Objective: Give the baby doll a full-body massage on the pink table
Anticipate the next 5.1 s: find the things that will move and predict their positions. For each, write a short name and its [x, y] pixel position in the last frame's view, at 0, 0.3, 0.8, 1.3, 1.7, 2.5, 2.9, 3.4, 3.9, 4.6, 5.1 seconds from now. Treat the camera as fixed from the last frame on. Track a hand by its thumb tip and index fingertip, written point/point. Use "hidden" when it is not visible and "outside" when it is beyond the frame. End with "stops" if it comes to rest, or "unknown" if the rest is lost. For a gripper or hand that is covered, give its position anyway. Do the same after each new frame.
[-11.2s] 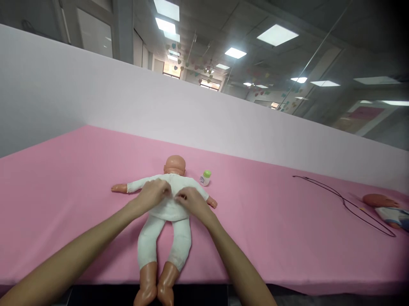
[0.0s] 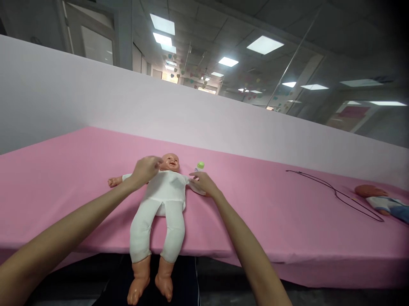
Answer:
left hand: [160, 167]/[164, 166] [194, 153]/[199, 159] [191, 150]/[201, 156] [178, 151]/[191, 151] [169, 149]/[167, 153] [170, 155]/[159, 159] [169, 154]/[158, 160] [166, 154]/[158, 160] [167, 166]/[168, 161] [169, 168]/[167, 161] unknown
right hand: [191, 177]/[189, 175] [204, 166]/[202, 159] [196, 160]/[195, 155] [178, 158]/[180, 150] [182, 153]/[180, 153] [173, 154]/[172, 157] [172, 154]/[172, 156] [175, 152]/[173, 160] [174, 168]/[174, 153] [172, 168]/[171, 152] [173, 167]/[176, 155]

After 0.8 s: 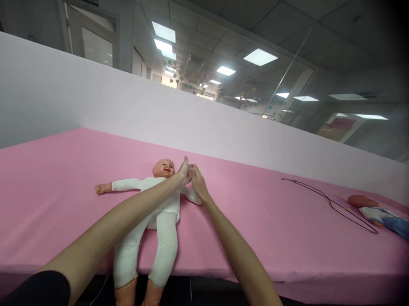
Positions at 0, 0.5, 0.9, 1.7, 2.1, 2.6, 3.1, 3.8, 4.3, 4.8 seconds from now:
left hand: [187, 156]/[197, 163] [173, 158]/[187, 158] [165, 155]/[162, 159] [165, 161]/[153, 165] [164, 160]/[152, 165] [161, 159]/[152, 165] [161, 172]/[163, 167] [163, 174]/[161, 167] unknown
right hand: [191, 167]/[191, 162] [173, 165]/[176, 156] [177, 159]/[176, 158] [168, 159]/[168, 162] [168, 159]/[167, 162] [171, 158]/[168, 165] [168, 175]/[169, 158] [166, 175]/[167, 158] [167, 174]/[171, 160] [194, 196]/[194, 203]

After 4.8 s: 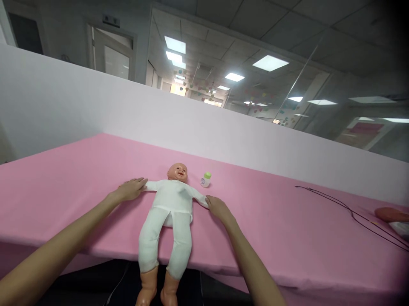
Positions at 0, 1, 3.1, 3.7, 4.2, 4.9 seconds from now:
left hand: [146, 187]/[149, 183] [154, 174]/[149, 176] [159, 183]/[160, 177] [153, 175]/[151, 176] [164, 187]/[166, 181] [164, 187]/[166, 181]
right hand: [206, 199]/[206, 206] [204, 192]/[206, 188] [197, 194]/[198, 189] [204, 190]/[203, 192] [195, 195]/[195, 189] [195, 197]/[195, 190]

